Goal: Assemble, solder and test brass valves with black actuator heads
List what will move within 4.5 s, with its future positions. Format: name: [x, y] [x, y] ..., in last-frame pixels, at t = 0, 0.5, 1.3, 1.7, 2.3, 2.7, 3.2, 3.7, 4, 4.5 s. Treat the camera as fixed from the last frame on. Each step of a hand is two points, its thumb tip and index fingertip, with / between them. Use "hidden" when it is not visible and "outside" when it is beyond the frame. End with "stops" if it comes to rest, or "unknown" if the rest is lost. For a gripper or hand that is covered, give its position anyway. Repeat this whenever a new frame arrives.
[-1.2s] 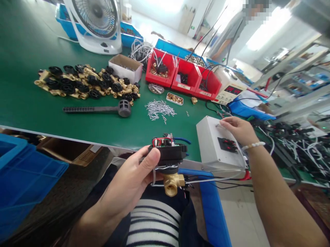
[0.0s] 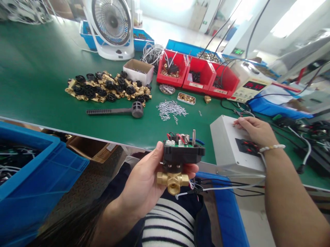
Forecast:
brass valve with black actuator head: [178, 162] [177, 162] [176, 162] [176, 159] [176, 158] [164, 162] [157, 166] stops
left hand: [162, 141]/[189, 154] [162, 143]/[188, 155] [163, 143]/[186, 156] [161, 143]/[187, 152] [160, 144]/[184, 152] [165, 149]/[185, 155] [164, 156]/[186, 158] [167, 155]/[185, 159] [167, 153]/[183, 158] [169, 155]/[188, 158]
right hand: [236, 118]/[235, 124] [236, 121]/[235, 124] [232, 125]/[231, 123] [232, 125]/[232, 123] [232, 124]/[232, 123] [232, 124]/[231, 123] [231, 120]/[231, 122] [234, 118]/[231, 121] stops

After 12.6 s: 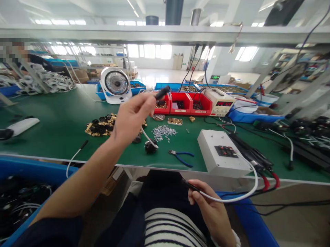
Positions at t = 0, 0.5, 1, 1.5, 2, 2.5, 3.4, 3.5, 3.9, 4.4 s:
black actuator head with white cable: [151, 147] [158, 152] [159, 151] [154, 147] [150, 144] [156, 151] [174, 183] [174, 184] [173, 185] [179, 189]
white test cable with black connector: [192, 187] [216, 190] [214, 188] [205, 191] [212, 198] [193, 208] [214, 196] stops
left hand: [154, 99]/[162, 99] [184, 190]/[187, 185] [179, 192]/[187, 188] [184, 198]/[188, 191] [150, 144]/[146, 143] [161, 157]/[156, 143] [172, 200]/[171, 165] [172, 201]/[171, 165] [171, 204]/[170, 166] [175, 209]/[174, 172]
right hand: [194, 190]/[189, 182] [230, 199]/[219, 191] [224, 195]/[213, 189] [214, 193]/[204, 194] [226, 207]/[215, 202] [197, 213]/[195, 222] [213, 132]/[211, 137] [213, 131]/[211, 137] [213, 133]/[211, 136] [183, 222]/[186, 168]

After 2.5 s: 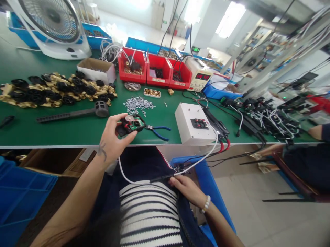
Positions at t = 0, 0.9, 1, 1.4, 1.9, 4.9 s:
black actuator head with white cable: [130, 126] [150, 160] [150, 161] [148, 163] [155, 168] [138, 127]
white test cable with black connector: [169, 176] [187, 163] stops
left hand: [136, 132]/[128, 115] [147, 178]/[146, 139] [147, 179]/[145, 140] [146, 182]/[144, 142] [150, 187]/[149, 149] [129, 160]/[131, 142]
right hand: [171, 178]/[170, 184] [192, 104]/[189, 110] [192, 102]/[189, 110] [192, 104]/[189, 108] [159, 204]/[165, 142] [152, 163]/[139, 142]

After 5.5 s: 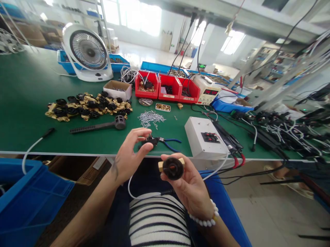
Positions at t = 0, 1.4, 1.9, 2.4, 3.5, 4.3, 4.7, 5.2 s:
black actuator head with white cable: [150, 142] [160, 149] [166, 145] [166, 155] [142, 143] [158, 154] [153, 153] [146, 141]
brass valve body with black collar: [172, 168] [163, 177] [168, 167] [171, 173] [148, 152] [165, 177] [159, 172] [150, 148]
small metal retaining pin: hidden hidden hidden hidden [158, 135] [157, 163] [154, 162] hidden
left hand: [150, 141]/[149, 133] [153, 151]/[157, 127] [173, 177]/[156, 135] [172, 179]/[162, 150] [148, 156]/[138, 137] [166, 179]/[156, 145] [160, 173]/[154, 146] [152, 149]/[145, 135]
right hand: [175, 179]/[172, 158] [172, 175]/[160, 165] [176, 163]/[169, 154] [187, 149]/[170, 143] [160, 130]/[156, 129] [165, 157]/[160, 157] [160, 158]/[158, 160] [162, 123]/[161, 121]

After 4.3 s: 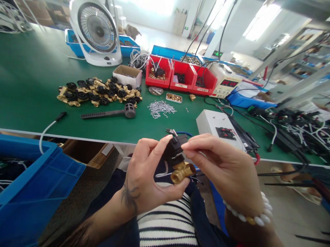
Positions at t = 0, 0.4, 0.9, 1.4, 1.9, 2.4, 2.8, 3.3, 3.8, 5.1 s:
black actuator head with white cable: [175, 146] [168, 145] [157, 132] [157, 133] [167, 138] [175, 144] [174, 145] [171, 146] [163, 133] [162, 132]
brass valve body with black collar: [183, 171] [173, 165] [161, 139] [162, 141] [172, 152] [182, 165] [181, 168] [179, 167] [166, 142] [165, 142]
blue-handled pliers: [185, 134] [185, 134] [185, 134] [185, 134] [185, 134] [185, 134] [185, 134] [185, 134] [179, 136] [234, 117]
small metal retaining pin: [177, 156] [170, 154] hidden hidden hidden hidden hidden hidden hidden hidden
small metal retaining pin: hidden hidden hidden hidden [180, 133] [180, 149] [176, 152] [173, 153] hidden hidden
left hand: [181, 173]/[174, 137] [174, 166]/[169, 137] [163, 141]/[156, 125] [163, 143]/[157, 126] [173, 155]/[165, 130] [181, 166]/[170, 133] [182, 168]/[173, 134] [179, 168]/[173, 135] [168, 144]/[162, 125] [166, 145]/[163, 126]
right hand: [186, 150]/[182, 150] [177, 150]/[174, 152] [172, 114]/[172, 113] unknown

